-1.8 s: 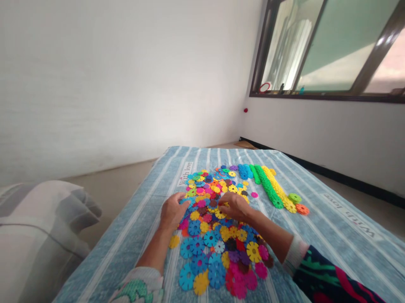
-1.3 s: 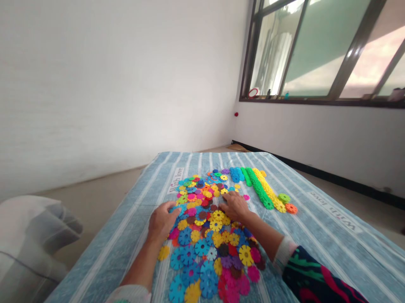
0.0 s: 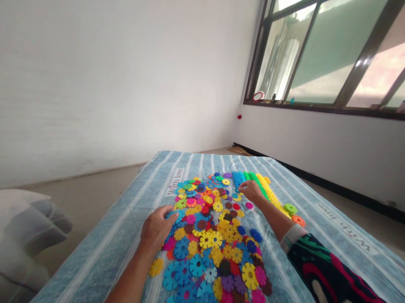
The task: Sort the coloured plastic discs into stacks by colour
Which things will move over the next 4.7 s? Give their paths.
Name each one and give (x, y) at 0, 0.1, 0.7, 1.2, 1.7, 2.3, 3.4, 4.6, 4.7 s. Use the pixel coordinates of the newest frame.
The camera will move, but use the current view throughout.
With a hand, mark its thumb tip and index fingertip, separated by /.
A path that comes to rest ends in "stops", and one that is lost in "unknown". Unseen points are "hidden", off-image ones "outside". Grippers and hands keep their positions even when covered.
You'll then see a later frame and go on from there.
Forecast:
teal plastic disc: (239, 191) (239, 191) (234, 196) (234, 195) (235, 194) (250, 182) (248, 184) hidden hidden
right hand: (239, 190)/(238, 191) (240, 190)/(238, 192) (234, 197)/(235, 197) (235, 197)/(234, 195) (235, 199)/(234, 196) (252, 184)/(250, 182) (251, 183)/(247, 184) (256, 235)/(251, 238) (252, 235)/(247, 237)

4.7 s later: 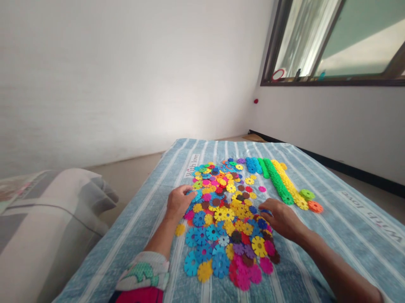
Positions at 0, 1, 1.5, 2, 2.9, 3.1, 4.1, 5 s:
right hand: (262, 213)/(257, 215) (233, 213)/(231, 207) (227, 221)/(229, 213) (225, 224)/(228, 217) (235, 205)/(236, 206) (232, 206)/(231, 205) (229, 203)/(228, 200) (213, 202)/(214, 197)

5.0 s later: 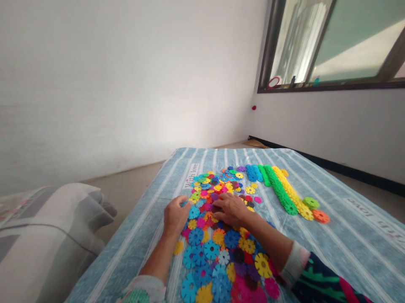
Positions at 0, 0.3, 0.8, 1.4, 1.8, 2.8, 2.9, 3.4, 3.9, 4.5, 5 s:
green plastic disc: hidden hidden hidden hidden hidden (215, 197) (214, 197) (218, 189) (284, 190) (291, 208) hidden
left hand: (189, 202)/(188, 198) (190, 201)/(189, 198) (189, 203)/(190, 201) (190, 197)/(190, 204) (189, 196)/(190, 202) (188, 196)/(192, 197) (189, 196)/(192, 197) (189, 196)/(192, 197) (189, 193)/(190, 194) (188, 194)/(189, 195) (188, 197)/(190, 198)
right hand: (214, 215)/(215, 208) (212, 202)/(215, 201) (216, 206)/(220, 206) (216, 200)/(220, 199) (214, 208)/(217, 208) (218, 200)/(223, 204) (217, 198)/(221, 200) (221, 187)/(226, 197) (283, 191)/(283, 193) (293, 202)/(288, 201) (260, 198)/(258, 199)

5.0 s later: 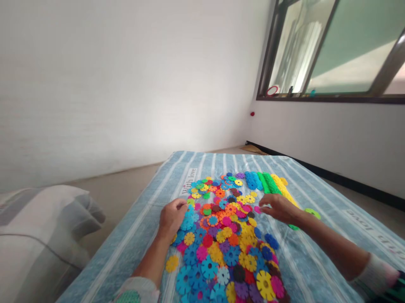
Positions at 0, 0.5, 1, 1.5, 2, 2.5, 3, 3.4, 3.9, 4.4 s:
green plastic disc: hidden hidden hidden (204, 189) (203, 190) (213, 188) (275, 201) (294, 217) (294, 222) hidden
right hand: (261, 209)/(258, 209) (210, 198)/(208, 196) (209, 206)/(213, 210) (200, 206)/(204, 210) (204, 193)/(205, 194) (216, 186)/(218, 194) (276, 197)/(275, 201) (291, 211)/(295, 219) (287, 207)/(289, 215) (217, 201)/(220, 207)

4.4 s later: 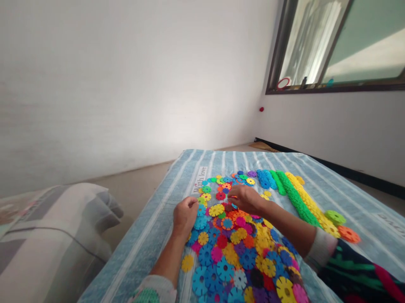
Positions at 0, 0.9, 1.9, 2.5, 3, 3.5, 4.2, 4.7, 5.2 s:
green plastic disc: (207, 189) (220, 184) (314, 222) (316, 229) stops
left hand: (196, 203)/(198, 204) (192, 200)/(194, 199) (196, 200)/(195, 197) (196, 203)/(198, 201) (196, 205)/(199, 203) (196, 204)/(200, 203) (196, 204)/(201, 200) (221, 209)/(227, 201) (216, 200)/(214, 201)
right hand: (230, 199)/(232, 205) (225, 183)/(224, 189) (319, 217)/(309, 218) (249, 235)/(248, 231) (228, 255)/(231, 254) (215, 218)/(216, 221) (218, 221)/(221, 229) (256, 198)/(260, 210) (256, 196)/(259, 209)

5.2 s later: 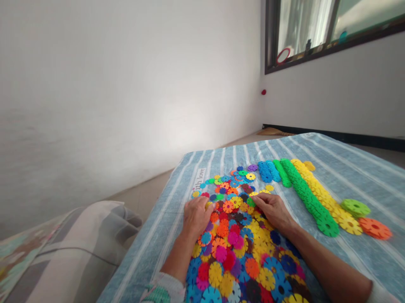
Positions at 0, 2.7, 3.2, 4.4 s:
green plastic disc: (251, 201) (249, 199) (250, 199) (266, 199)
green plastic disc: (220, 197) (217, 194) (221, 196) (266, 205)
left hand: (213, 205)/(212, 204) (215, 192)/(216, 192) (218, 199)/(216, 198) (271, 210)/(257, 198)
right hand: (251, 196)/(257, 210) (252, 196)/(258, 207) (252, 196)/(260, 206) (263, 198)/(270, 207)

